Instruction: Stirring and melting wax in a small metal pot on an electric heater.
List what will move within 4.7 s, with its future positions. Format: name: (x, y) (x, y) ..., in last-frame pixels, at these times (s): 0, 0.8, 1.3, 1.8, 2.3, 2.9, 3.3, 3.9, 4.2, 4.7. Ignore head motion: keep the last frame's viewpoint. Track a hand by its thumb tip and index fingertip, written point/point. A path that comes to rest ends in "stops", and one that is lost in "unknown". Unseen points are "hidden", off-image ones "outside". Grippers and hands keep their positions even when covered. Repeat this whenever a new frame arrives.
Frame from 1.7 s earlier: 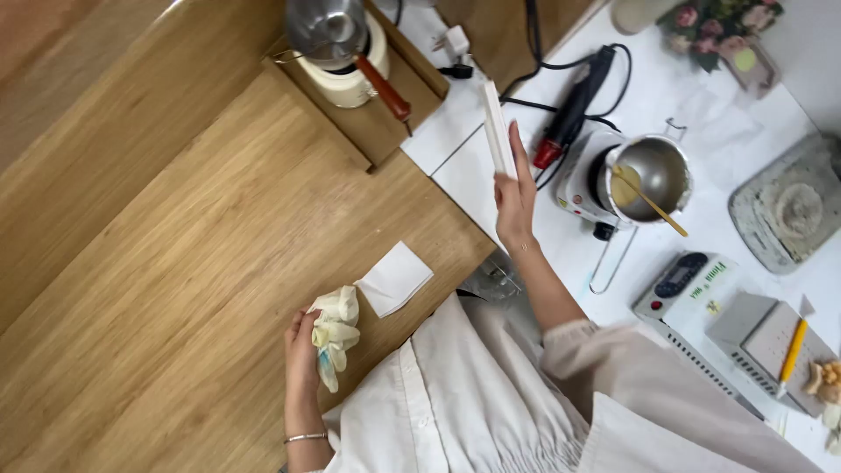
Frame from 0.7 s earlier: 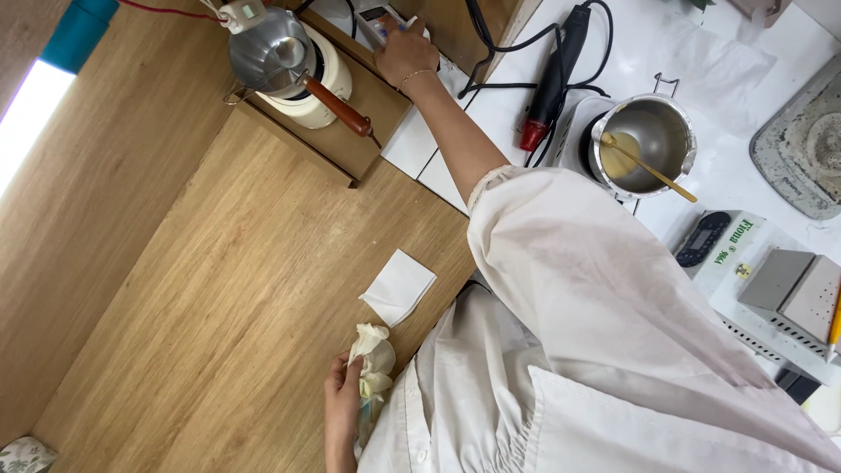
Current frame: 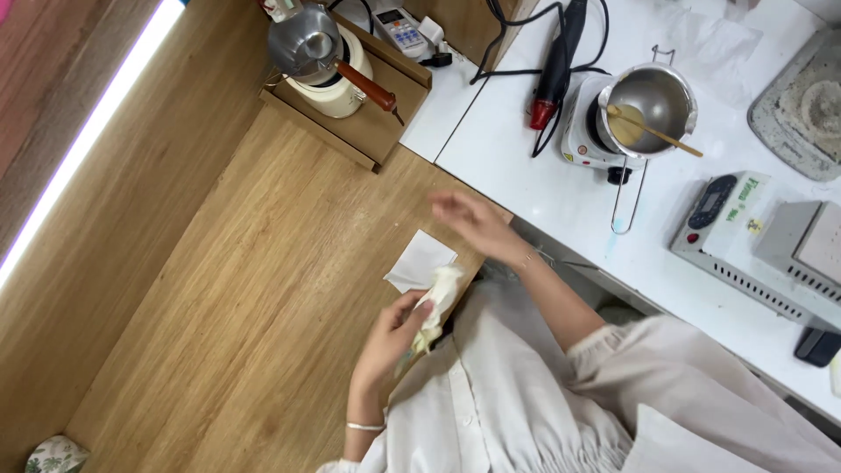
latex glove with blue stain: (431, 313) (654, 301) (687, 256) (679, 260) (659, 261) (658, 261) (707, 265) (818, 282) outside outside
plain cream latex glove: (442, 289) (626, 288) (624, 241) (629, 247) stops
left hand: (426, 303)/(435, 299) (643, 293)/(640, 285) (634, 233)/(616, 218) (634, 192)/(614, 206) (639, 206)/(607, 202) (648, 203)/(616, 201) (646, 208)/(615, 198) (834, 283)/(812, 264) outside (816, 288)/outside
right hand: (438, 216)/(430, 199) (697, 299)/(705, 301) (697, 275)/(694, 268) (690, 281)/(688, 268) (640, 297)/(646, 279) (653, 297)/(642, 280) (719, 276)/(723, 265) (830, 280)/outside outside outside

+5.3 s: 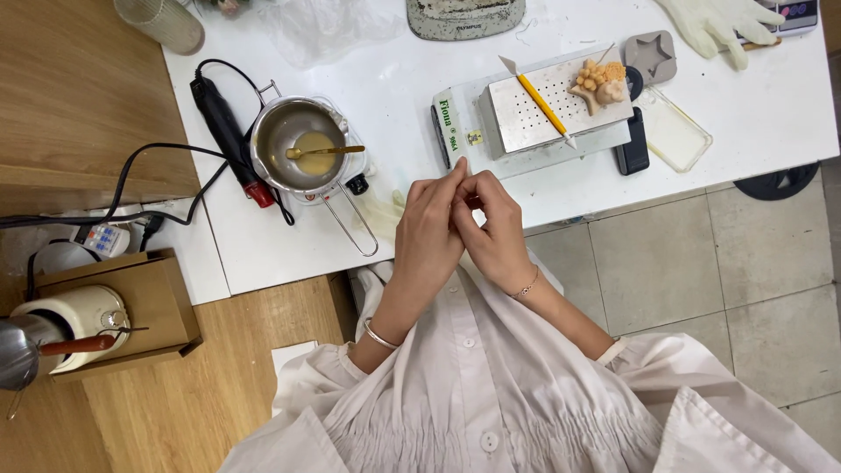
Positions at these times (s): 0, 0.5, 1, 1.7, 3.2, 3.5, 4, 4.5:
latex glove with blue stain: (473, 217) (432, 239) (440, 231) (453, 193) (432, 180) (440, 179) (469, 186) (462, 190)
left hand: (457, 215)/(464, 159) (419, 215)/(424, 181) (441, 221)/(451, 199) (460, 232)/(446, 207) (449, 227)/(439, 215) (455, 223)/(444, 213) (474, 257)/(465, 255) (465, 238)/(457, 230)
right hand: (459, 196)/(461, 191) (443, 234)/(449, 228) (452, 248)/(450, 244) (464, 194)/(458, 187) (452, 173)/(434, 170) (458, 169)/(433, 162) (485, 176)/(471, 168) (475, 168)/(453, 162)

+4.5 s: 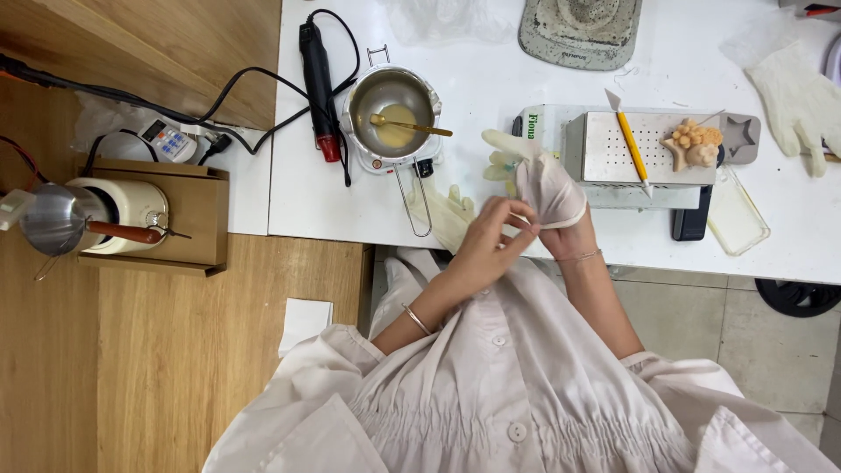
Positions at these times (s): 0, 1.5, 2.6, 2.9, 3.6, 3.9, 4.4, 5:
latex glove with blue stain: (541, 184) (538, 229) (536, 220) (531, 202) (535, 194) (557, 194) (496, 208) (531, 158)
left hand: (537, 229)/(529, 220) (526, 206)/(521, 195) (501, 190)/(488, 190) (504, 180)/(501, 180) (541, 238)/(534, 234) (499, 189)/(495, 184) (442, 152)/(459, 167) (526, 197)/(515, 185)
right hand: (556, 168)/(534, 157) (549, 203)/(513, 195) (541, 200)/(513, 192) (527, 187)/(517, 181) (546, 190)/(532, 181) (579, 182)/(554, 163) (551, 230)/(535, 213) (542, 177)/(540, 142)

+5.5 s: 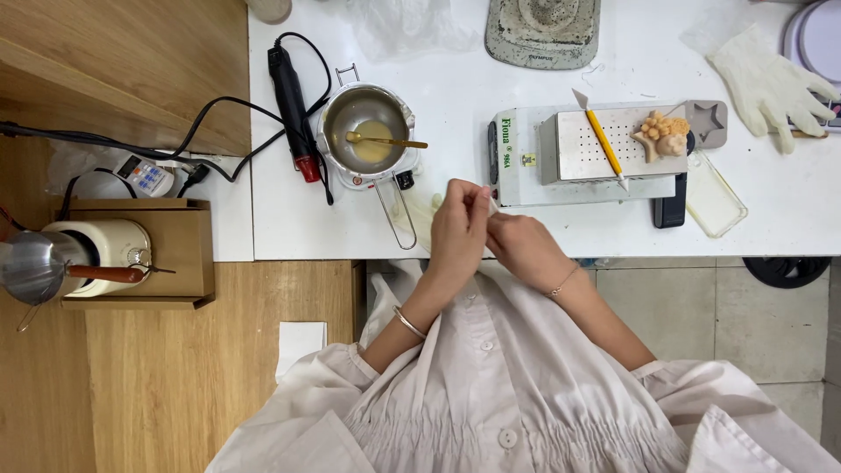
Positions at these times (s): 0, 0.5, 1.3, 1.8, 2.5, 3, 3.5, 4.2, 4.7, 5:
latex glove with blue stain: (491, 208) (490, 201) (524, 171) (484, 186) (491, 166) (509, 210) (500, 211) (498, 205) (506, 196) (508, 199)
left hand: (488, 191)/(480, 199) (530, 242)/(514, 235) (528, 261)/(530, 230) (538, 279)/(516, 238) (548, 274)/(534, 223) (494, 207)/(473, 150) (474, 155)/(452, 153) (496, 137)/(465, 129) (506, 252)/(488, 219) (501, 245)/(494, 241)
right hand: (487, 231)/(494, 232) (483, 207)/(472, 190) (511, 181)/(516, 148) (474, 189)/(468, 161) (456, 154)/(457, 144) (494, 188)/(468, 174) (463, 217)/(453, 187) (468, 192)/(450, 159) (528, 163)/(492, 154) (516, 168)/(489, 161)

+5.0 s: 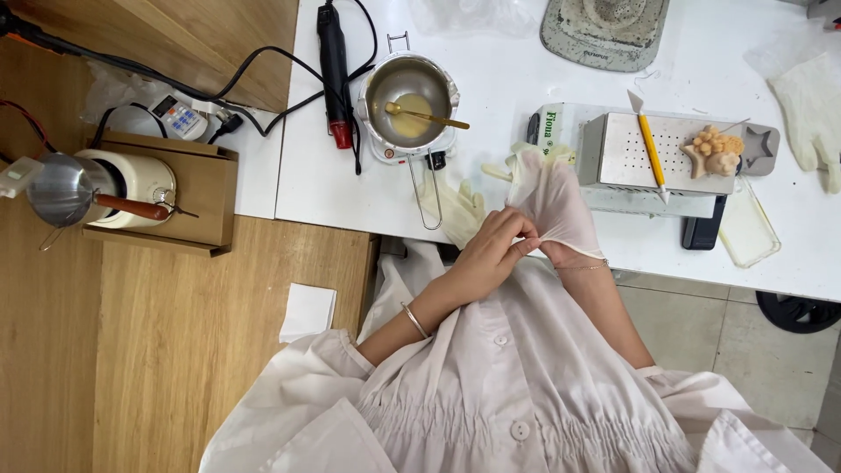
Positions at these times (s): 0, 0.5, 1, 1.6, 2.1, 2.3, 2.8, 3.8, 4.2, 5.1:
latex glove with blue stain: (549, 197) (572, 203) (590, 196) (554, 224) (559, 219) (546, 223) (555, 230) (554, 198) (545, 168) (549, 146)
left hand: (538, 243)/(529, 238) (555, 286)/(517, 285) (548, 247)/(546, 214) (494, 162)/(486, 160) (473, 150)/(457, 143) (497, 174)/(476, 155) (500, 153)/(498, 160) (556, 240)/(539, 206) (549, 243)/(538, 230) (579, 268)/(572, 260)
right hand: (561, 166)/(533, 156) (594, 165)/(573, 143) (547, 158)/(534, 165) (503, 205)/(504, 180) (567, 179)/(534, 171) (504, 206)/(504, 187) (512, 218)/(520, 182) (584, 162)/(543, 132) (558, 119)/(539, 107) (574, 98)/(535, 77)

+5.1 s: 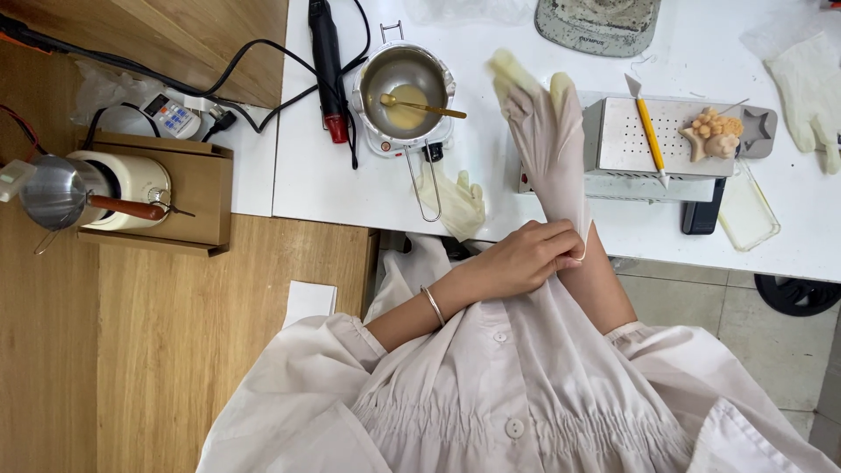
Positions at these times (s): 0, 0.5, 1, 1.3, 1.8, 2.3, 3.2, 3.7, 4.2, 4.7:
latex glove with blue stain: (547, 142) (540, 149) (582, 165) (586, 155) (541, 131) (558, 136) (552, 117) (623, 105) (500, 214) (622, 186)
plain cream latex glove: (455, 204) (455, 204) (455, 204) (455, 204) (455, 204) (455, 204) (455, 204) (455, 204) (449, 209) (530, 196)
left hand: (578, 265)/(571, 257) (574, 229)/(561, 213) (473, 142)/(493, 143) (514, 175)/(487, 140) (574, 239)/(560, 233) (535, 212)/(529, 198) (600, 205)/(600, 196) (599, 267)/(583, 247) (469, 265)/(464, 261) (491, 203)/(488, 121)
right hand: (571, 92)/(531, 71) (543, 78)/(480, 100) (630, 82)/(510, 75) (650, 80)/(570, 42) (561, 78)/(523, 41) (551, 63)/(530, 49) (522, 65)/(551, 36) (629, 14)/outside (452, 210)/(460, 183) (560, 169)/(560, 162)

